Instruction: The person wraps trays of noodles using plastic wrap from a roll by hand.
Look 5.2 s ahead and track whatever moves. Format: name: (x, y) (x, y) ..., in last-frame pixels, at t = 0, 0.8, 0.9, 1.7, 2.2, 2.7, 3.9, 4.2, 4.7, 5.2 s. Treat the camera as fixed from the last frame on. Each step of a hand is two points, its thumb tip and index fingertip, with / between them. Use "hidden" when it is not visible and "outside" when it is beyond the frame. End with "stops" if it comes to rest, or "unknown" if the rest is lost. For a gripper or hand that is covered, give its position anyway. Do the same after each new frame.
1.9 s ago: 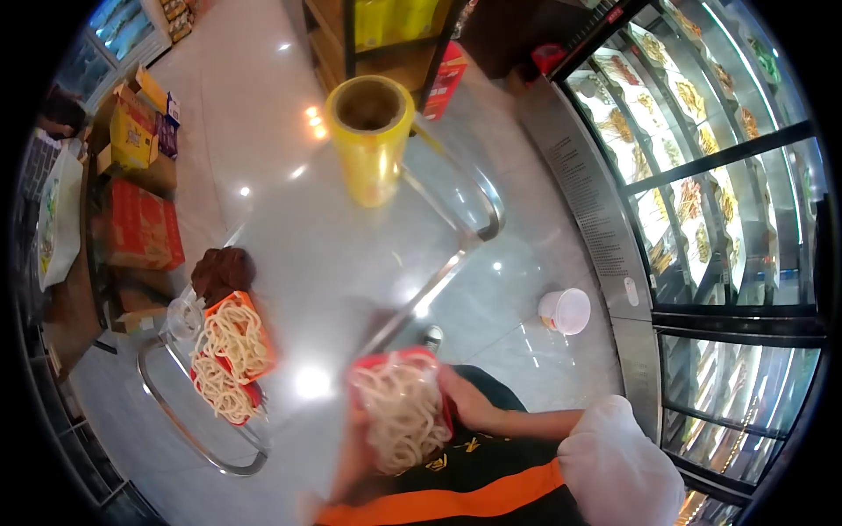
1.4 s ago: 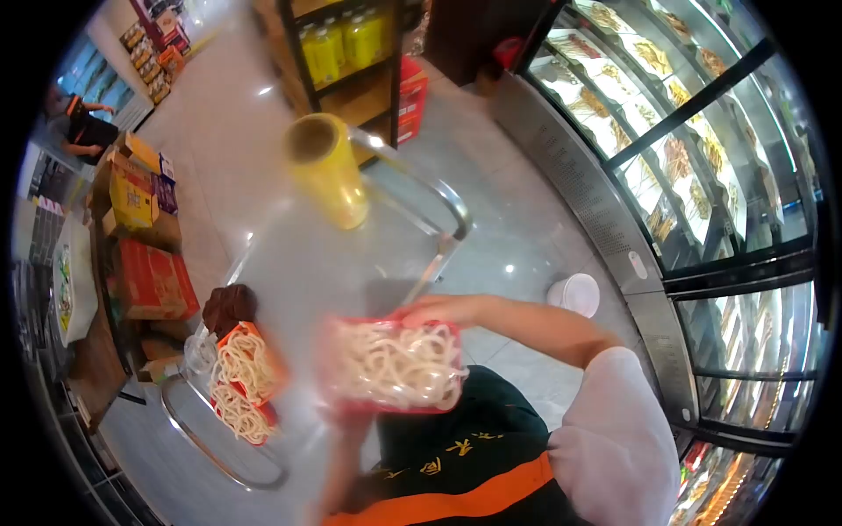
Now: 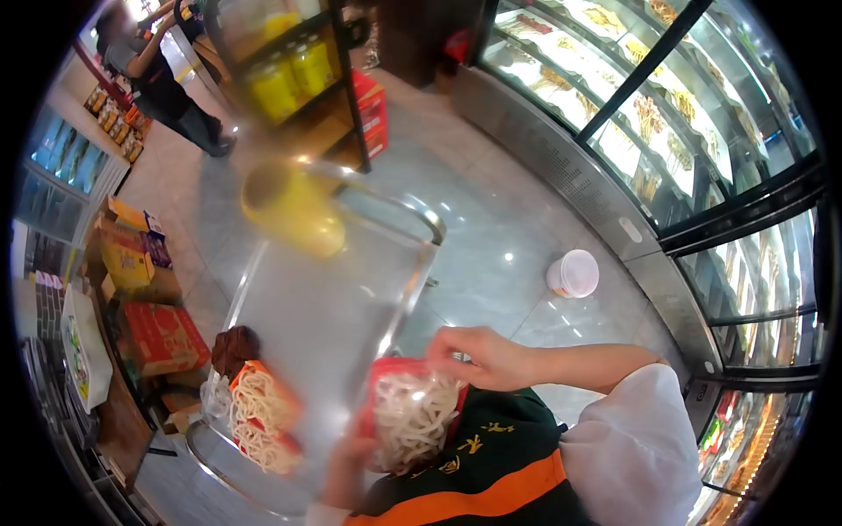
red tray of noodles: (413, 413) (409, 426) (409, 426) (407, 424) (383, 411) (371, 372) (331, 340) (319, 335) stops
yellow roll of plastic wrap: (293, 209) (293, 209) (293, 209) (293, 209) (293, 209) (293, 209) (293, 209) (293, 209) (293, 209) (312, 226)
left hand: (380, 446)/(390, 394) (378, 467)/(382, 415) (379, 466)/(378, 418) (385, 432)/(385, 391) (377, 416)/(369, 381) (347, 385)/(323, 362) (321, 346)/(315, 346) (332, 356)/(310, 356) (353, 347)/(332, 338) (336, 359)/(311, 359)
right hand: (442, 365)/(443, 361) (400, 370)/(405, 367) (399, 363)/(404, 365) (398, 398)/(380, 402) (412, 357)/(399, 352) (390, 338)/(380, 341) (366, 295)/(372, 289) (284, 365)/(286, 358) (244, 248)/(219, 217) (267, 176)/(276, 149)

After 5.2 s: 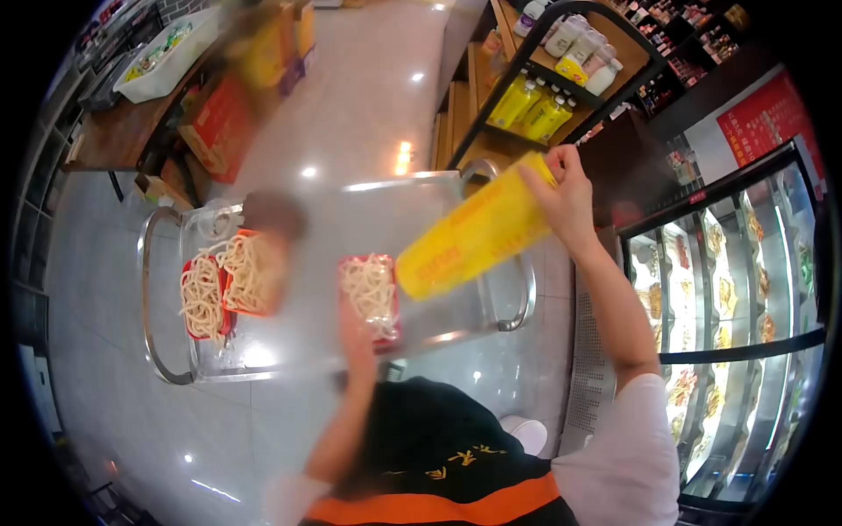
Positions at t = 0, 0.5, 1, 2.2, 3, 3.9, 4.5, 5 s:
yellow roll of plastic wrap: (476, 227) (381, 374) (382, 351) (380, 351) (378, 348) (388, 308) (372, 317) (364, 386)
left hand: (374, 327)/(354, 304) (301, 375)/(298, 371) (327, 365)/(313, 361) (362, 376)/(355, 374) (361, 389)/(363, 380) (350, 482)/(362, 470) (358, 519)/(383, 507) outside
right hand: (522, 171)/(544, 165) (442, 324)/(447, 325) (438, 299)/(443, 301) (411, 338)/(411, 328) (440, 356)/(443, 351) (484, 368)/(482, 362) (453, 298)/(441, 306) (427, 335)/(421, 344)

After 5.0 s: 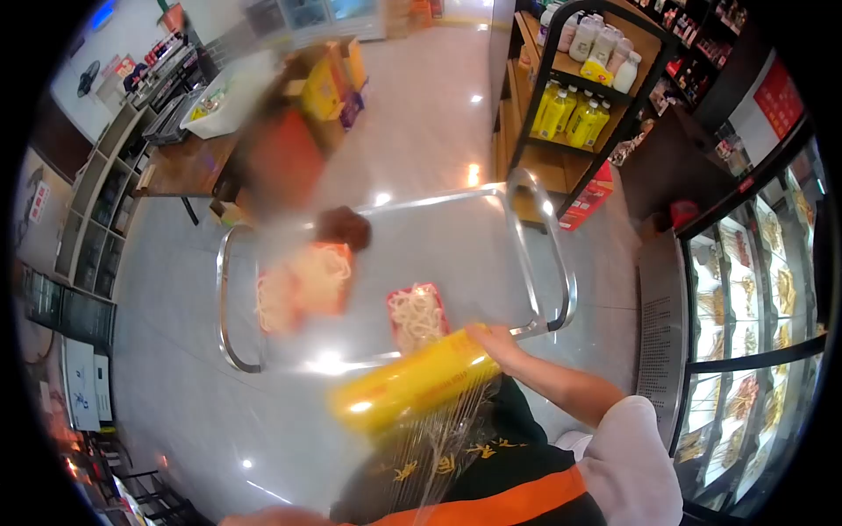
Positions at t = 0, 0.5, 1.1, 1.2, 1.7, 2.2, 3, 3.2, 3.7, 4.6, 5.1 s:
yellow roll of plastic wrap: (416, 380) (425, 375) (427, 338) stops
left hand: outside (347, 480)/(387, 461) (371, 420)/(398, 407) (372, 420)/(398, 410) (368, 436)/(395, 425) (376, 454)/(402, 445) (359, 437)/(377, 421) (352, 458)/(360, 441) (316, 478)/(323, 462) (352, 217)/(354, 221) (393, 254)/(393, 250)
right hand: (469, 328)/(465, 338) (474, 324)/(470, 337) (477, 320)/(473, 335) (469, 339)/(472, 353) (507, 363)/(514, 364) (495, 382)/(479, 370) (519, 387)/(513, 379) (544, 425)/(548, 417) (597, 409)/(585, 402) (421, 182)/(420, 188) (418, 237)/(421, 239)

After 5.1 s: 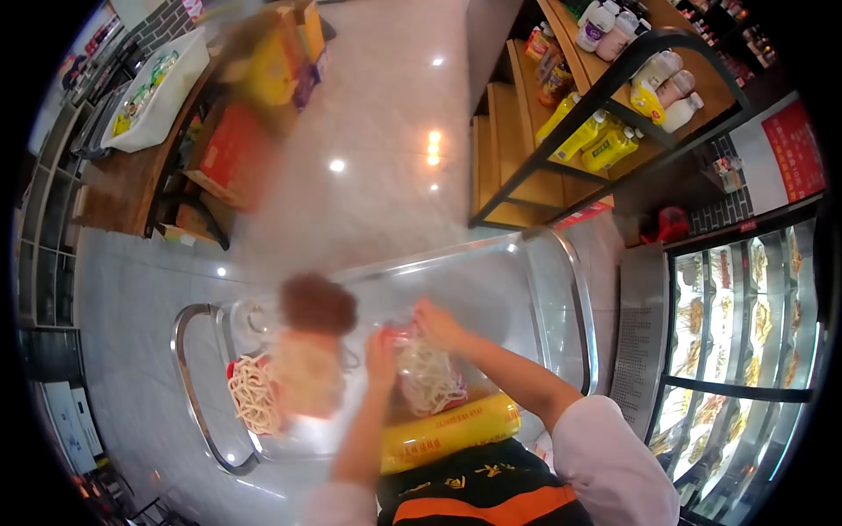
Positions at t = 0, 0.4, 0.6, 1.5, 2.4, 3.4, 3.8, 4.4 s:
yellow roll of plastic wrap: (447, 433) (447, 433) (447, 433) (458, 433) (464, 434) (461, 434) (482, 492) (580, 441)
left hand: (389, 339)/(386, 329) (411, 339)/(409, 339) (408, 340)/(410, 347) (404, 350)/(417, 366) (437, 384)/(414, 393) (482, 425)/(485, 424) (486, 424)/(487, 423) (439, 475)/(441, 462)
right hand: (419, 316)/(420, 314) (444, 318)/(438, 314) (450, 325)/(448, 334) (504, 422)/(507, 418) (494, 435)/(497, 418) (484, 453)/(484, 442) (508, 514)/(511, 507) (613, 492)/(632, 471)

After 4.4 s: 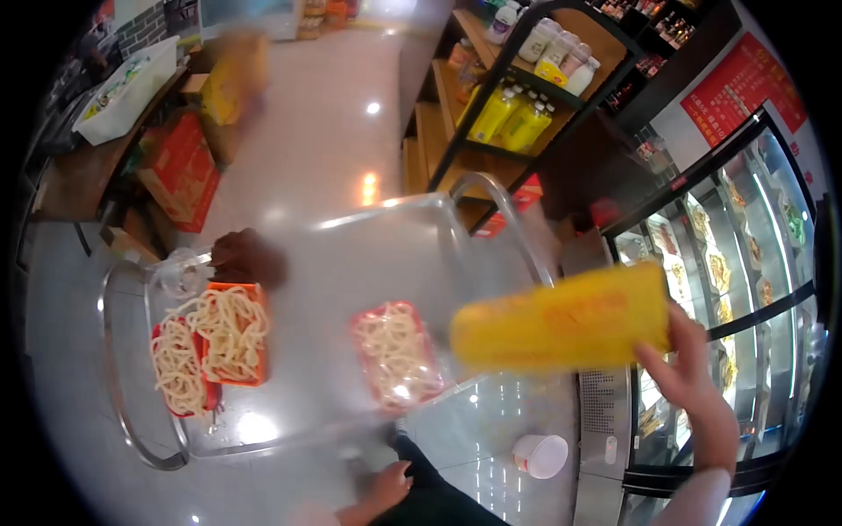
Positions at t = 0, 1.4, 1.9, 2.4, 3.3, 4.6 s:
red tray of noodles: (396, 355) (397, 444) (320, 450) (292, 417) (350, 504) (331, 525)
yellow roll of plastic wrap: (560, 322) (473, 228) stops
left hand: (406, 478)/(405, 463) (349, 463)/(356, 446) (237, 436)/(280, 437) (175, 368)/(194, 370) (295, 484)/(292, 468) outside/(279, 483)
right hand: (637, 348)/(643, 311) (396, 375)/(393, 391) (398, 407)/(357, 408) (398, 414)/(362, 409) (373, 401)/(379, 428) (454, 488)/(451, 481)

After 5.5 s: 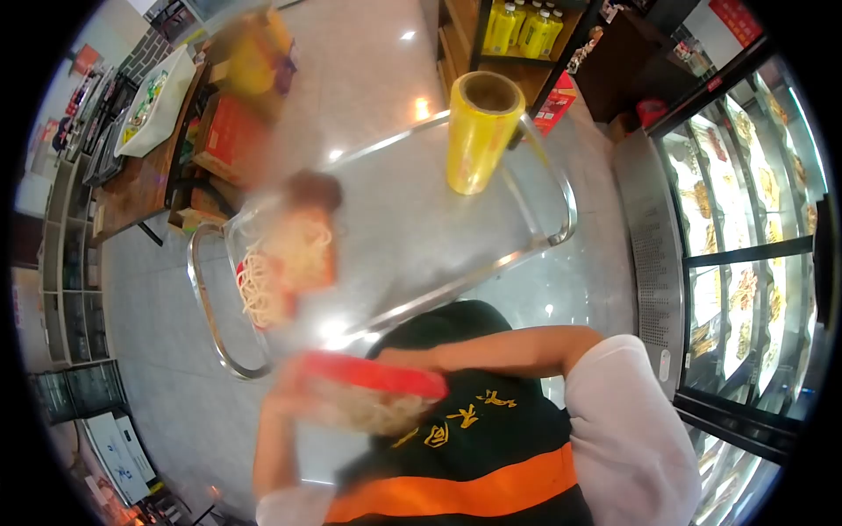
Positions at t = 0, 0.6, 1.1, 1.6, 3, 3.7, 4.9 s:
red tray of noodles: (371, 392) (380, 386) (377, 391) (382, 386) (384, 362) (442, 338) (432, 294)
left hand: (319, 403)/(324, 359) (325, 391)/(332, 358) (329, 410)/(335, 371) (358, 391)/(362, 363) (302, 324)/(305, 329) (465, 338)/(462, 333) (372, 315)/(382, 297)
right hand: (374, 391)/(374, 386) (385, 320)/(383, 318) (444, 361)/(431, 342) (353, 361)/(354, 342) (350, 311)/(361, 302) (396, 313)/(390, 295) (474, 229)/(457, 248)

